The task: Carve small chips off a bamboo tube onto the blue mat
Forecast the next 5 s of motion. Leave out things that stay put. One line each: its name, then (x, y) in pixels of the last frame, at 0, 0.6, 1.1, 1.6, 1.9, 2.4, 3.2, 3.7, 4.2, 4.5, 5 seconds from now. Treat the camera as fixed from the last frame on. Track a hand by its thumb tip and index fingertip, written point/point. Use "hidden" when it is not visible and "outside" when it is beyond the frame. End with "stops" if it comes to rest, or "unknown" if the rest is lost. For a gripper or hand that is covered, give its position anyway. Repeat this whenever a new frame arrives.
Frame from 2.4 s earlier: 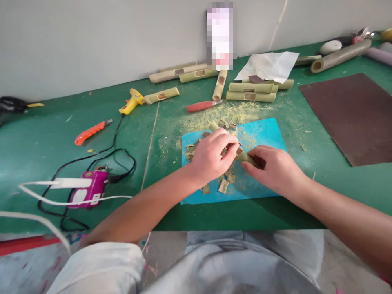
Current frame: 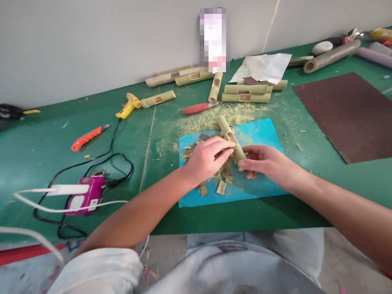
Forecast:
green bamboo tube with rectangular slot: (232, 141) (231, 146) (230, 144) (234, 130) (236, 126) (232, 128) (234, 142) (231, 143) (232, 151) stops
small dark sandpaper piece: (220, 152) hidden hidden (221, 132) (223, 131) hidden hidden (181, 126) (206, 146) (209, 145) hidden
left hand: (231, 150)/(236, 146) (233, 153)/(237, 150) (233, 155)/(239, 151) (233, 143)/(227, 126) (237, 144)/(231, 125) (240, 146)/(237, 131) (218, 160)/(232, 146) (199, 124)/(203, 113) (216, 140)/(220, 137) (219, 141)/(221, 138) (226, 147)/(228, 144)
right hand: (237, 163)/(233, 158) (238, 169)/(234, 164) (238, 167)/(234, 163) (236, 166)/(234, 152) (236, 166)/(236, 147) (233, 167)/(233, 148) (252, 152)/(237, 134) (249, 154)/(246, 152) (244, 166)/(248, 164) stops

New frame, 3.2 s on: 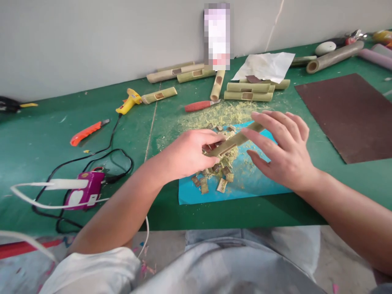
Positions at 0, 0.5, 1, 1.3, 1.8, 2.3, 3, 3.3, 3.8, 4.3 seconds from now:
green bamboo tube with rectangular slot: (236, 140) (232, 142) (233, 150) (232, 149) (233, 151) (230, 149) stops
small dark sandpaper piece: hidden (184, 123) (207, 143) (210, 143) hidden hidden hidden hidden hidden hidden
left hand: (219, 157)/(234, 144) (201, 121)/(206, 110) (217, 138)/(221, 135) (220, 140)/(222, 136) (227, 145)/(229, 142) (214, 131)/(216, 130) (221, 141)/(224, 138) (221, 142)/(224, 138) (217, 137)/(220, 134) (218, 136)/(221, 133)
right hand: (253, 151)/(239, 133) (249, 152)/(247, 150) (245, 165)/(249, 162) (242, 165)/(249, 165) (242, 165)/(249, 165) (240, 166)/(240, 156) stops

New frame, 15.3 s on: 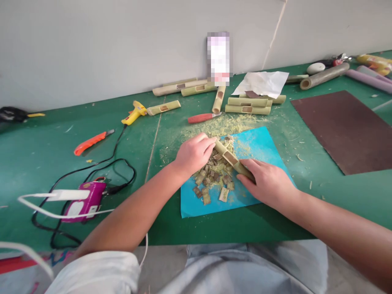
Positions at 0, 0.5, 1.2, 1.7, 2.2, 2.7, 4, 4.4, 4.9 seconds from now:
left hand: (216, 145)/(218, 141) (218, 147)/(220, 144) (221, 151)/(223, 149) (220, 149)/(222, 149) (220, 150)/(222, 149) (218, 148)/(220, 146) (218, 147)/(220, 145) (221, 152)/(225, 149) (221, 153)/(225, 150)

